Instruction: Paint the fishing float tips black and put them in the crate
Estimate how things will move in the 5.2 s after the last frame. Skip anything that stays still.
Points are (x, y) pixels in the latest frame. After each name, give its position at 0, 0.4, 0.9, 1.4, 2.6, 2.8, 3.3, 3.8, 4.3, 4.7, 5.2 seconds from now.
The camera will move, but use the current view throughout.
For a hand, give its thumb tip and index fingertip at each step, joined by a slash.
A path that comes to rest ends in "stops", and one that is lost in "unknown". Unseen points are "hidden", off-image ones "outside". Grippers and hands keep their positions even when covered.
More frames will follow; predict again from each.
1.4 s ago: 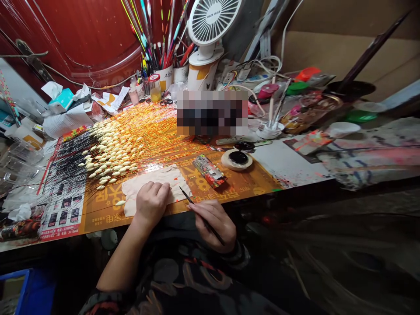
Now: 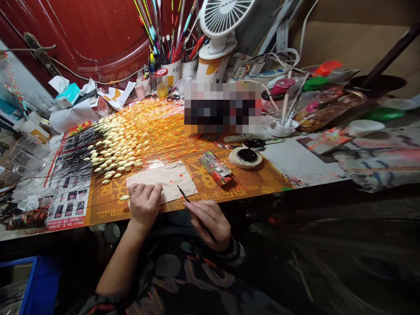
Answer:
thin black paintbrush: (197, 214) (194, 212) (191, 215) (189, 212) (182, 219) (180, 217) (180, 217) (175, 218) (174, 221) (172, 219) (170, 223)
left hand: (160, 190)/(162, 185) (160, 191)/(163, 185) (161, 191)/(162, 185) (161, 191)/(162, 185) (150, 194)/(153, 189) (151, 194)/(153, 190) (150, 194)/(152, 189) (150, 195)/(151, 190) (147, 196)/(149, 190) (148, 197)/(149, 191) (145, 197)/(145, 192)
right hand: (192, 214)/(189, 205) (190, 213)/(186, 203) (187, 215)/(183, 206) (187, 215)/(181, 204) (179, 219)/(172, 211) (179, 218)/(172, 209) (178, 219)/(173, 209) (175, 219)/(167, 209) (173, 221)/(165, 213) (171, 219)/(162, 211) (169, 223)/(160, 215)

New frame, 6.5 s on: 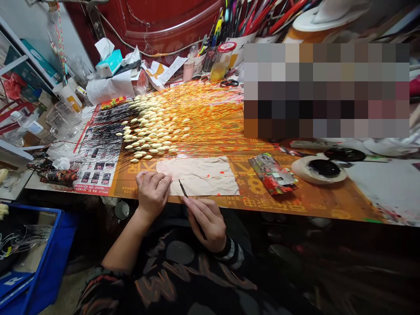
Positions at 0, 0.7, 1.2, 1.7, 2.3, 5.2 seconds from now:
thin black paintbrush: (192, 209) (189, 210) (187, 209) (184, 210) (183, 210) hidden
cream-bodied fishing float: (148, 178) (147, 178) (147, 177) (145, 178) (145, 178) outside
left hand: (170, 182)/(172, 177) (169, 182)/(170, 177) (169, 182)/(170, 177) (164, 183)/(166, 177) (163, 183)/(165, 177) outside
right hand: (191, 211)/(187, 200) (187, 211)/(182, 201) (186, 210)/(181, 199) (182, 211)/(176, 201) (182, 211)/(175, 201) unknown

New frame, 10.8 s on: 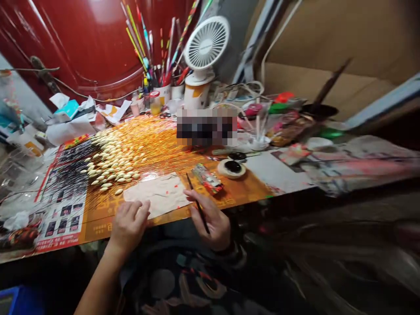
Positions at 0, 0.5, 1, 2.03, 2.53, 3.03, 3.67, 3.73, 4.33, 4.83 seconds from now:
thin black paintbrush: (198, 203) (252, 206) (287, 169) (292, 173) (291, 172) (287, 201) (235, 210) stops
left hand: (145, 213)/(149, 202) (170, 193)/(172, 189) stops
right hand: (193, 208)/(191, 192) (237, 199)/(230, 186) (275, 162)/(262, 168) (278, 165)/(264, 167) (279, 165)/(265, 166) (269, 192)/(258, 186) (225, 205)/(224, 195) stops

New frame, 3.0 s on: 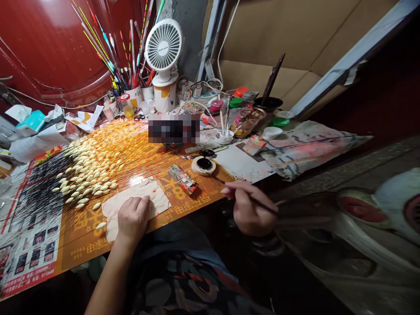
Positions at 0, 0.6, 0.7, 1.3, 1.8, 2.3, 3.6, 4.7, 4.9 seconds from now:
thin black paintbrush: (249, 196) (208, 211) (208, 211) (207, 212) (206, 211) (203, 218) (193, 215) (183, 223) (182, 221)
right hand: (234, 189)/(224, 184) (199, 206)/(195, 198) (199, 206)/(195, 198) (199, 206)/(195, 198) (198, 206)/(193, 197) (193, 210)/(189, 203) (188, 214)/(183, 206) (180, 222)/(174, 215) (179, 221)/(173, 214)

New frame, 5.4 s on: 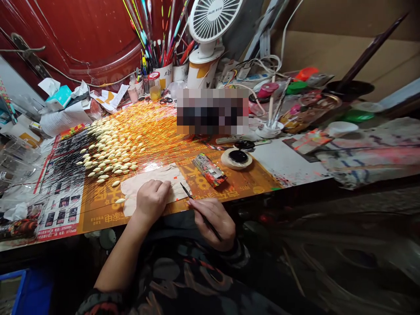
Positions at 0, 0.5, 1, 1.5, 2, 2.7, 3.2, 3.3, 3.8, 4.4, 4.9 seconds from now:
thin black paintbrush: (201, 212) (199, 210) (195, 213) (196, 214) (191, 217) (188, 213) (185, 217) (185, 216) (185, 217) (180, 217) (182, 218)
left hand: (169, 187)/(169, 186) (170, 187)/(170, 187) (170, 188)/(169, 187) (169, 187)/(168, 187) (147, 194)/(148, 190) (144, 197)/(145, 191) stops
right hand: (197, 211)/(192, 202) (195, 210)/(190, 200) (191, 214)/(186, 204) (192, 213)/(187, 205) (188, 217)/(183, 209) (185, 214)/(180, 204) (183, 218)/(178, 209) (182, 217)/(177, 208) (182, 218)/(176, 208) (179, 219)/(172, 208) (179, 220)/(174, 211)

